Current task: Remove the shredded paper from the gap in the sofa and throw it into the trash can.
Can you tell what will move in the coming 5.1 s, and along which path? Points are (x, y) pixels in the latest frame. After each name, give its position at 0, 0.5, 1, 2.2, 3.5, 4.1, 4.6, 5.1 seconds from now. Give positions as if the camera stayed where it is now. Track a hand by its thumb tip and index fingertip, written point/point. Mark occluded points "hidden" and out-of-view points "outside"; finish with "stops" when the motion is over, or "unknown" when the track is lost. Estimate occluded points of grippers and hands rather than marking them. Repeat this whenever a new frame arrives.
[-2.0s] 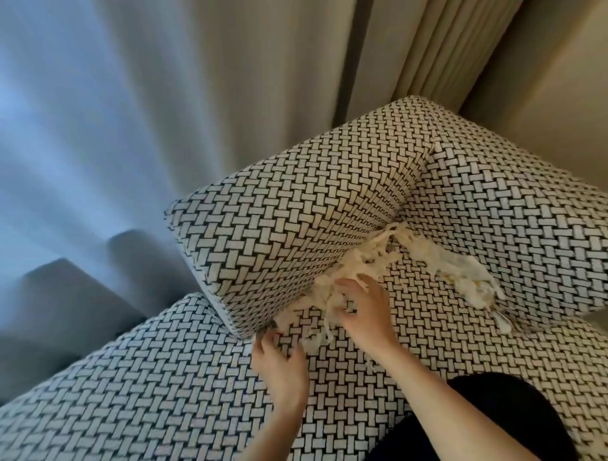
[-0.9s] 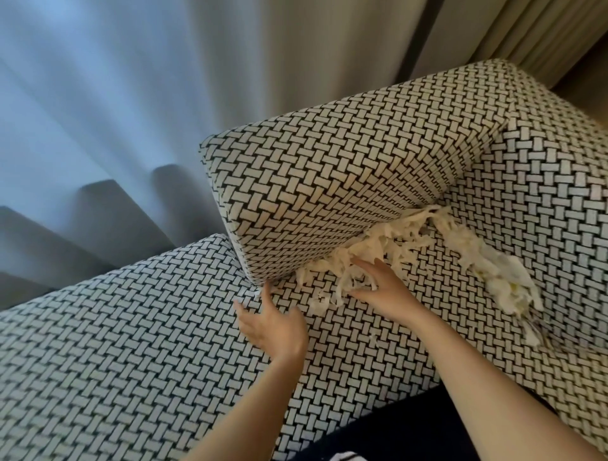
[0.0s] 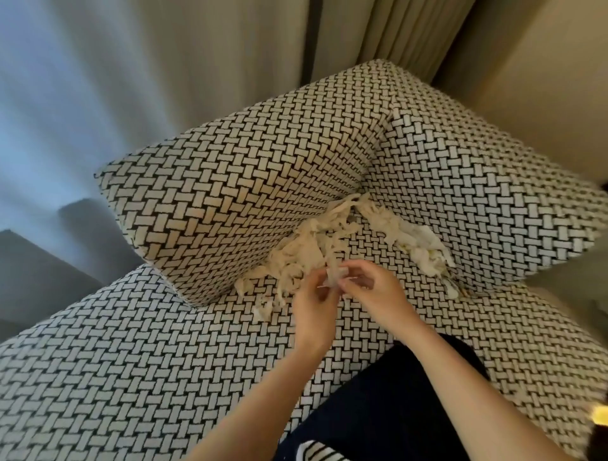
small white paper scrap: (333, 276) (548, 348) outside hidden hidden hidden hidden hidden
wad of shredded white paper: (277, 276) (277, 276) (277, 276) (277, 276) (288, 268) (297, 256) (314, 263) (354, 309)
left hand: (341, 277)/(345, 270) (545, 355)/(539, 320) outside (272, 313)/(249, 290) (266, 278)/(257, 273) (313, 263)/(298, 261) (327, 270)/(296, 259) (340, 326)/(330, 301)
right hand: (334, 278)/(332, 265) (544, 348)/(548, 338) outside (303, 318)/(295, 314) (292, 272)/(301, 245) (301, 276)/(310, 249) (317, 281)/(322, 245) (356, 295)/(352, 294)

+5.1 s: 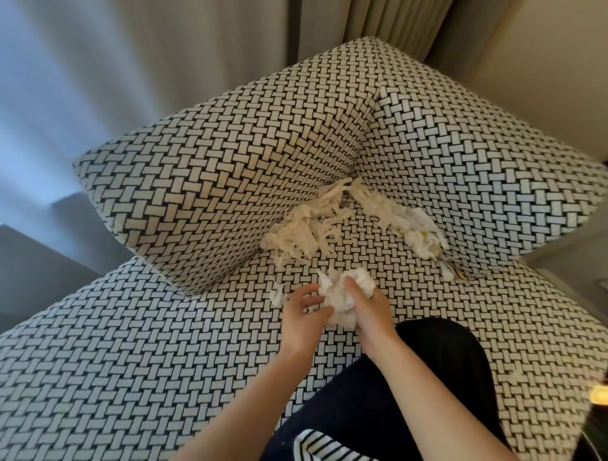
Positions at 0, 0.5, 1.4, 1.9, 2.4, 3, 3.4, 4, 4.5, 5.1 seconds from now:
wad of shredded white paper: (344, 293) (384, 288) outside outside outside hidden hidden hidden hidden hidden
white paper wrapper with brown stick: (450, 270) (450, 270) (450, 270) (450, 270) (450, 270) (450, 270) (450, 270) (450, 270) (447, 267) (462, 277)
left hand: (329, 309)/(320, 286) (369, 295)/(373, 271) outside outside outside outside (401, 258)/(405, 254) (303, 282)/(306, 272) (380, 281)/(388, 280) (436, 265)/(427, 248)
right hand: (345, 278)/(341, 278) (383, 271)/(374, 270) outside outside outside outside (437, 278)/(428, 267) (430, 297)/(433, 297) (442, 272)/(453, 270) (465, 286)/(472, 293)

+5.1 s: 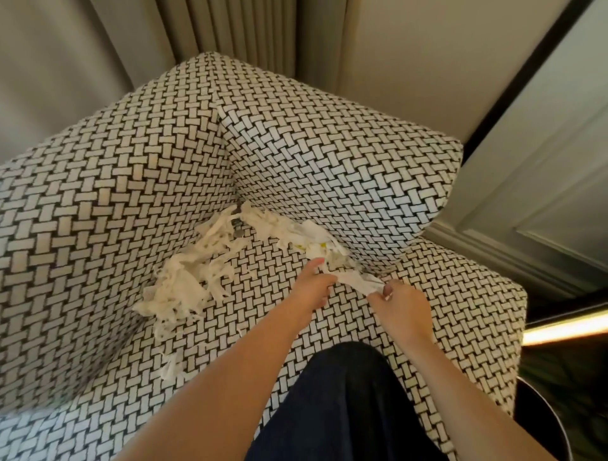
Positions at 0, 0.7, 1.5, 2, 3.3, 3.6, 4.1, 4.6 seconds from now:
white paper wrapper with brown stick: (366, 283) (363, 282) (366, 286) (363, 288) (346, 307) (346, 301) (336, 286) (330, 292)
large crumpled white tissue: (313, 240) (313, 240) (313, 240) (308, 237) (300, 250) (292, 236) (281, 233) (276, 243)
left hand: (336, 278)/(328, 260) (320, 268)/(326, 256) (336, 272)/(348, 257) (342, 260)/(345, 255) (283, 296)/(311, 275) (317, 261)/(326, 233) (315, 270)/(308, 241) (288, 269)/(289, 249)
right hand: (370, 291)/(376, 299) (368, 293)/(368, 296) (370, 292)/(367, 294) (367, 297)/(365, 299) (356, 311)/(355, 314) (357, 302)/(356, 304) (344, 289)/(341, 284) (339, 295)/(340, 298)

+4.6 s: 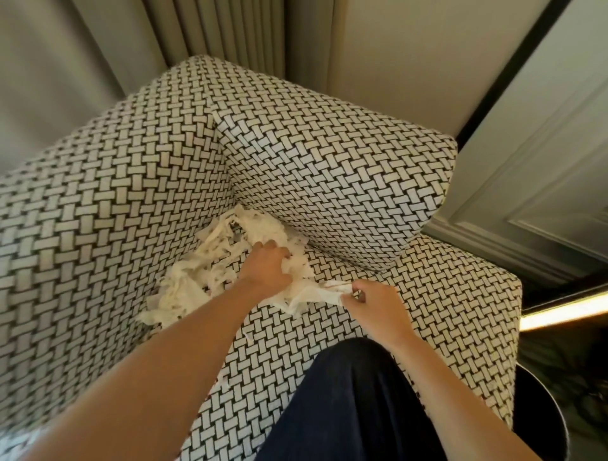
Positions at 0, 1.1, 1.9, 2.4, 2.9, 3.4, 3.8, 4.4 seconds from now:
white paper wrapper with brown stick: (333, 292) (361, 325) (471, 342) outside outside (573, 452) hidden hidden
long white tissue strip: hidden (315, 323) (390, 306) (556, 355) outside (556, 426) hidden hidden
large crumpled white tissue: (275, 245) (275, 257) stops
left hand: (290, 271)/(289, 250) (293, 320)/(299, 303) (402, 276)/(401, 277) (564, 339)/(543, 318) outside (579, 390)/(570, 377) (570, 359)/(568, 345) (343, 274)/(354, 268)
right hand: (341, 294)/(342, 297) (368, 318)/(372, 326) (475, 338)/(466, 334) outside outside outside/(585, 413) outside/(594, 372) (399, 304)/(390, 294)

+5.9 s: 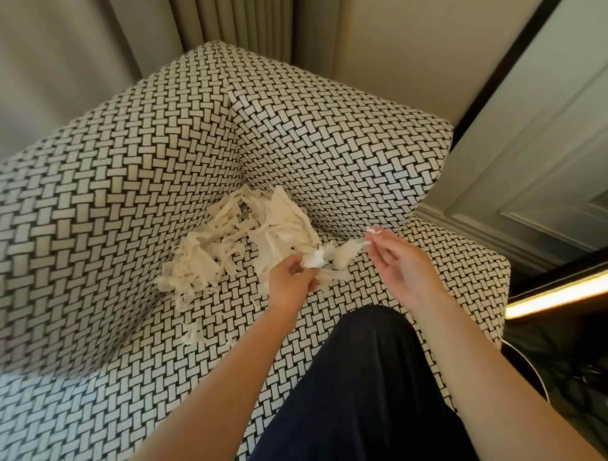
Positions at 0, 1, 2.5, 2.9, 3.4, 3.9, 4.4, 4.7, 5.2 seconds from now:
torn white tissue piece: (333, 255) (607, 325) hidden hidden hidden hidden hidden hidden hidden
thin white paper shred: (334, 276) (334, 276) (334, 276) (334, 276) (338, 264) (325, 272) (333, 259) (349, 258) (461, 279)
flat white tissue piece: hidden (272, 254) (272, 254) (272, 254) (272, 254) (272, 254) (283, 242) (295, 254) (378, 254)
left hand: (317, 263)/(316, 258) outside/(605, 321) (481, 283)/(487, 277) (339, 265)/(346, 260) (285, 295)/(288, 290) (271, 265)/(271, 251) (291, 252)/(264, 227) (286, 259)/(276, 245) (363, 252)/(360, 243)
right hand: (372, 236)/(369, 227) (596, 335)/(604, 320) (506, 281)/(496, 273) (372, 257)/(364, 251) (347, 291)/(319, 277) (330, 285)/(318, 265) (341, 256)/(341, 259) (350, 257)/(355, 257) (451, 276)/(459, 265)

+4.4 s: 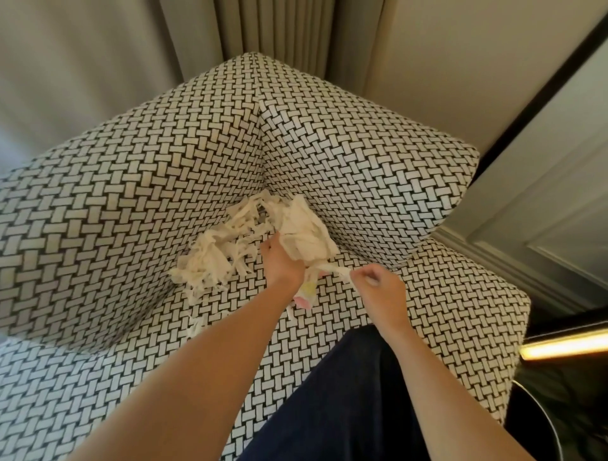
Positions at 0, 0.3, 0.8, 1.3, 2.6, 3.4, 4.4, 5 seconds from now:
thin white paper shred: (342, 273) (358, 274) (470, 309) outside hidden hidden hidden hidden
flat white tissue piece: (295, 249) (305, 263) (386, 273) (598, 381) (559, 459) hidden hidden hidden
pink and yellow wrapper: (306, 293) (306, 293) (306, 293) (306, 293) (306, 293) (306, 293) (302, 320) (361, 305)
left hand: (301, 260)/(278, 233) (296, 266)/(287, 252) (372, 270)/(369, 261) (579, 363)/(565, 347) outside/(583, 430) (357, 279)/(370, 279) (279, 296)/(284, 291) (325, 268)/(311, 254)
right hand: (350, 270)/(349, 274) (359, 273)/(364, 273) (460, 305)/(471, 295) outside outside (387, 272)/(377, 268) (301, 324)/(299, 326) (363, 304)/(360, 297)

